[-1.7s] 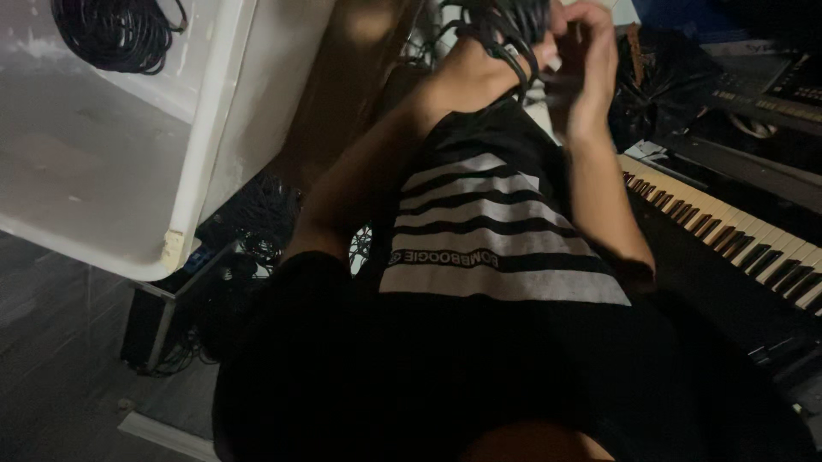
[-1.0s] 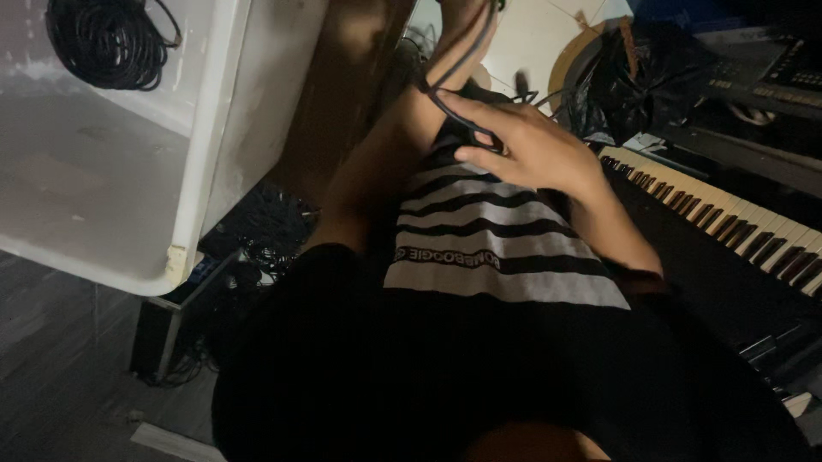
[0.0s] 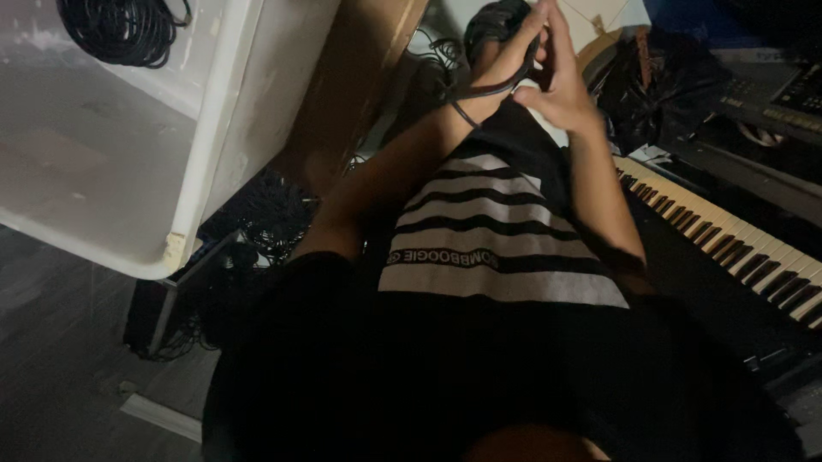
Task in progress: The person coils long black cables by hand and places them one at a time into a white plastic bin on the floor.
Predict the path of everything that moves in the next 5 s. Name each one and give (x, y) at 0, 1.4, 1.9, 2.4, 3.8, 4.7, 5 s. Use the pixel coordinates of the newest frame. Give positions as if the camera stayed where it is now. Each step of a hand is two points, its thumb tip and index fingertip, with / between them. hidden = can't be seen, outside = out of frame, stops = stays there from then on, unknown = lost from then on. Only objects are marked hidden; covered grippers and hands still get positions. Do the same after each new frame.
coiled black cable: (497, 31) (489, 38) (494, 37) (483, 35) (527, 53) (522, 30) (508, 39)
left hand: (535, 15)/(540, 37) (527, 5)/(526, 26) (532, 30)/(517, 36) (529, 30)/(520, 26) (539, 44)/outside (490, 29)/(477, 4) (507, 16)/(501, 9)
right hand: (510, 87)/(544, 4) (490, 40)/(509, 21) (487, 58)/(516, 23) (481, 43)/(498, 13) (567, 44)/outside (542, 24)/outside (537, 29)/outside

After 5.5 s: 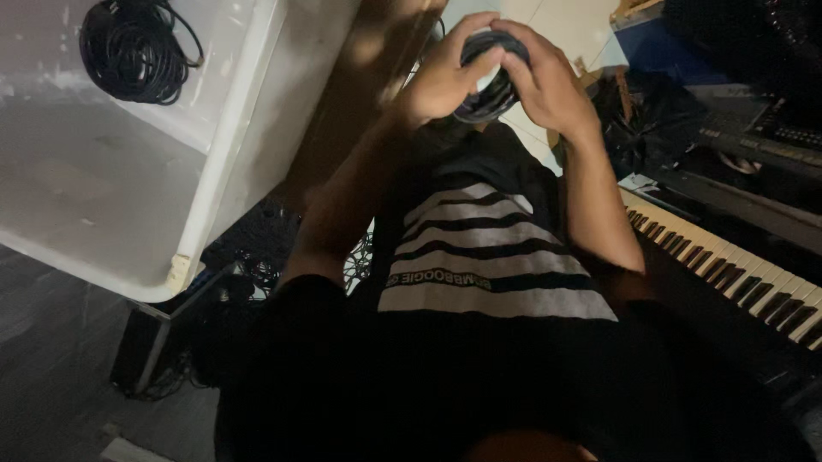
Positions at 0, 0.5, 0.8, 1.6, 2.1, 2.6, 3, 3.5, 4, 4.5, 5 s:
coiled black cable: (488, 77) (491, 73) outside outside (501, 9) (481, 54) (486, 0) (487, 36) (493, 1) (511, 14) (500, 10)
left hand: (485, 51)/(483, 19) (502, 41)/(491, 15) outside (450, 5)/outside outside (485, 25)/(482, 13) outside outside (463, 7)/outside (492, 16)/outside outside
right hand: (516, 53)/(512, 18) (507, 57)/(516, 13) (515, 18)/outside (503, 3)/outside (501, 7)/outside (519, 26)/outside (517, 7)/outside (493, 24)/outside (534, 12)/outside (550, 11)/outside (527, 17)/outside

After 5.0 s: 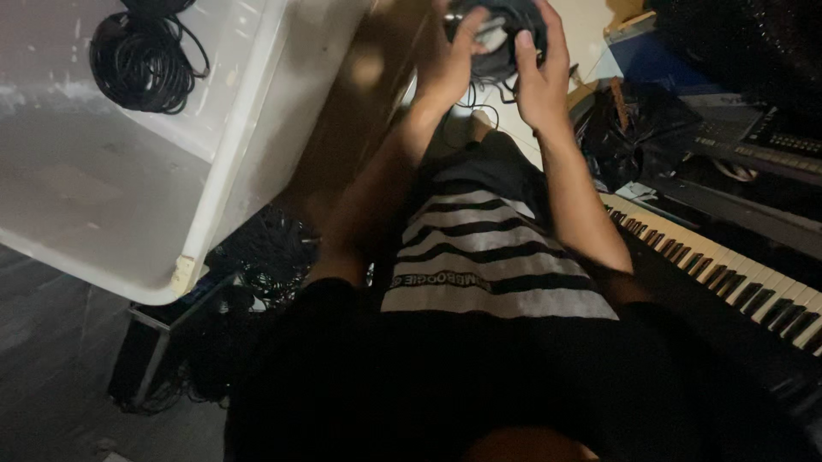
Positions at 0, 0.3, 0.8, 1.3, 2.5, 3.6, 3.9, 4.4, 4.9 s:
coiled black cable: (497, 33) (495, 43) (481, 67) (491, 43) (583, 61) (591, 55) (595, 52) (490, 101) (493, 116)
left hand: (476, 15)/outside (484, 46)/(456, 24) (493, 56)/(483, 12) (461, 6)/(459, 12) (520, 83)/(522, 70) (548, 93)/(550, 58) (505, 73)/(512, 60) unknown
right hand: (523, 40)/(530, 4) (525, 37)/(533, 0) (491, 51)/(493, 17) (496, 45)/(503, 9) (612, 16)/(604, 48) (624, 23)/(606, 39) (637, 35)/(629, 26) (512, 114)/(506, 78) (504, 118)/(505, 73)

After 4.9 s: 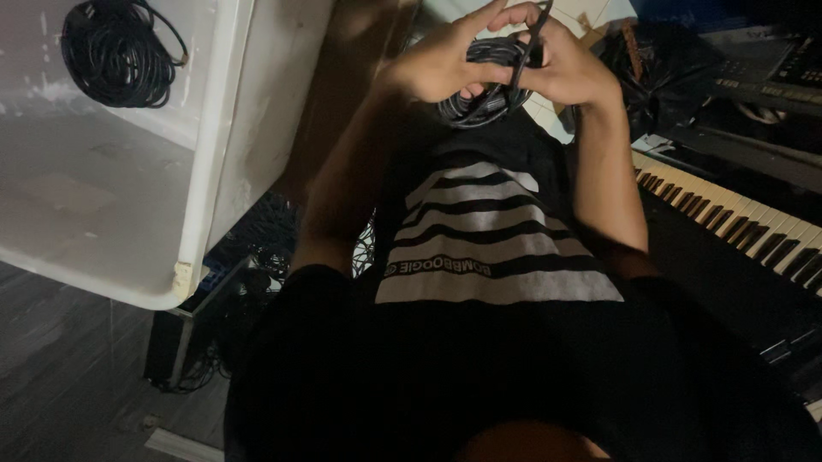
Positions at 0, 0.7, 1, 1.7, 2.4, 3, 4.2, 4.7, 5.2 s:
coiled black cable: (485, 80) (468, 55) (475, 78) (464, 100) (512, 9) (551, 20) (506, 56) (495, 61) outside
left hand: (502, 77)/outside (460, 31)/(474, 5) (469, 66)/(492, 33) (472, 79)/(475, 64) outside (484, 14)/outside (503, 63)/outside (490, 48)/outside (438, 5)/outside
right hand: (496, 81)/(495, 29) (574, 11)/(566, 4) (506, 44)/(507, 14) unknown

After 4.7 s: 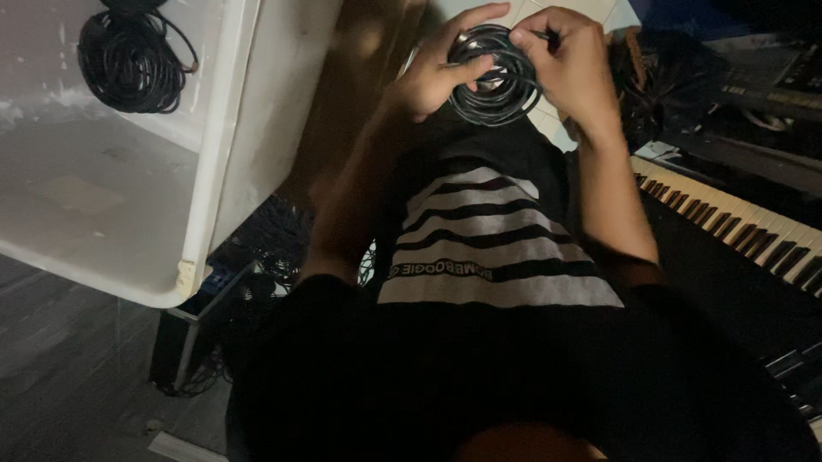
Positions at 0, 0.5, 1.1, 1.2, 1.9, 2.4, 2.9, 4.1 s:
coiled black cable: (495, 74) (469, 12) (487, 67) (486, 53) (498, 30) (495, 40) (488, 3) (485, 35)
left hand: (490, 62)/(496, 11) (440, 19)/outside (479, 62)/(483, 0) (477, 40)/outside (485, 40)/outside (499, 30)/outside (482, 1)/outside (479, 10)/outside
right hand: (517, 38)/(522, 35) (518, 42)/(511, 3) (516, 42)/(503, 10) (519, 26)/outside (537, 12)/outside (507, 9)/outside (518, 12)/outside (502, 28)/outside

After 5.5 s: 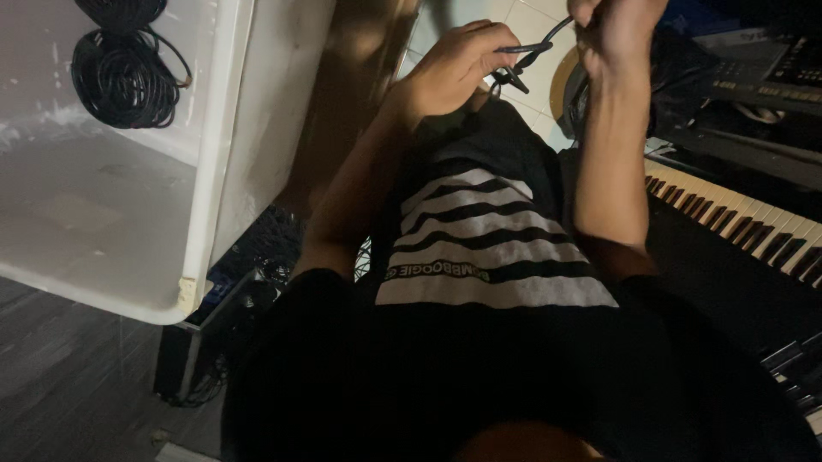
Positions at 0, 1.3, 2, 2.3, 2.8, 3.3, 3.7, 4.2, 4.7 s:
coiled black cable: (584, 13) (637, 11) (607, 24) (575, 61) (473, 71) (395, 95) (455, 77) (428, 46) (430, 36)
left hand: (511, 56)/(511, 56) (454, 144)/(437, 143) (464, 58)/(451, 3) (384, 2)/outside outside outside (393, 17)/outside outside (437, 27)/outside
right hand: outside/(604, 1) outside (645, 41)/outside (600, 72)/(623, 33) (508, 55)/(506, 21) (411, 62)/(381, 12) (451, 15)/outside (471, 7)/outside (446, 5)/outside

